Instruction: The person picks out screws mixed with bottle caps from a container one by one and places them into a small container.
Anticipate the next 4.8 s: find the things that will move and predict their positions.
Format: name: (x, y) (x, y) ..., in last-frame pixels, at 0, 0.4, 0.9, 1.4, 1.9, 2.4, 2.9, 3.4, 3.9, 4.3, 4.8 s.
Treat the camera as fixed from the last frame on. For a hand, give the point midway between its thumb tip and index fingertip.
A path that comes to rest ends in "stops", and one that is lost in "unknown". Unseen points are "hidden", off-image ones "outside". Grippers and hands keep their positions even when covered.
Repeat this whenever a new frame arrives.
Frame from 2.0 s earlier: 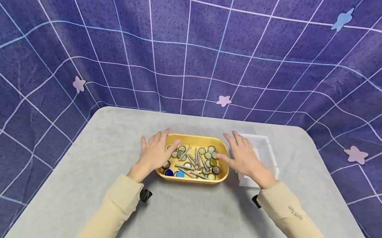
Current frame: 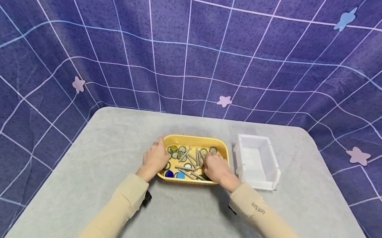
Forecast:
silver screw: (204, 160) (204, 155) (222, 137) (241, 137) (253, 138) (260, 145) (250, 165) stops
right hand: (203, 164) (201, 157) (219, 142) (236, 141) (250, 142) (252, 146) (243, 142) (215, 146) (197, 160) (194, 161) (194, 164)

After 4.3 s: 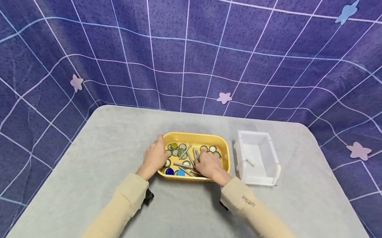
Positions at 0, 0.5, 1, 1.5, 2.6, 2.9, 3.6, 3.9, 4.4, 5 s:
silver screw: (197, 156) (198, 157) (200, 154) (216, 136) (253, 135) (255, 139) (251, 154) stops
right hand: (194, 159) (194, 162) (194, 156) (212, 141) (250, 138) (253, 142) (242, 139) (231, 137) (202, 144) (192, 160)

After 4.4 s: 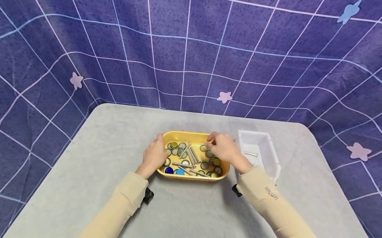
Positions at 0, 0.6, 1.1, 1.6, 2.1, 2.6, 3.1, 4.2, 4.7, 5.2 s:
silver screw: (195, 154) (195, 154) (197, 154) (198, 155) (197, 148) (201, 146) (210, 140) (252, 135) (253, 152) (251, 155)
right hand: (202, 143) (192, 159) (194, 159) (195, 159) (194, 153) (196, 150) (207, 144) (247, 137) (248, 146) (247, 142)

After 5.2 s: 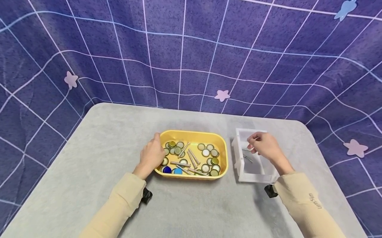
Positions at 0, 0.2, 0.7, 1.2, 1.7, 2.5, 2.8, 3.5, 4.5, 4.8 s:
silver screw: (194, 157) (194, 157) (194, 157) (194, 157) (193, 156) (195, 157) (195, 156) (197, 152) (218, 133) (235, 128)
right hand: (245, 140) (241, 137) (210, 140) (192, 155) (190, 160) (190, 161) (191, 160) (193, 157) (215, 137) (231, 131)

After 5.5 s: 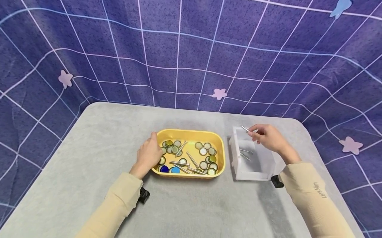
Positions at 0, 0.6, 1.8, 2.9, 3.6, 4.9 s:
silver screw: (247, 130) (245, 144) stops
silver screw: (196, 171) (196, 171) (196, 171) (195, 169) (193, 161) (198, 150)
right hand: (245, 134) (243, 133) (191, 155) (188, 170) (189, 163) (193, 156)

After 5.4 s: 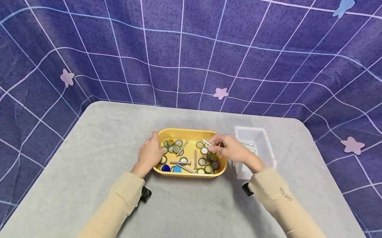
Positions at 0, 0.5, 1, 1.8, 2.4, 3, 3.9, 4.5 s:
silver screw: (208, 143) (230, 132) (246, 134) (243, 157) stops
right hand: (205, 148) (227, 137) (242, 138) (249, 144) (235, 138) (202, 150) (198, 163) (194, 165)

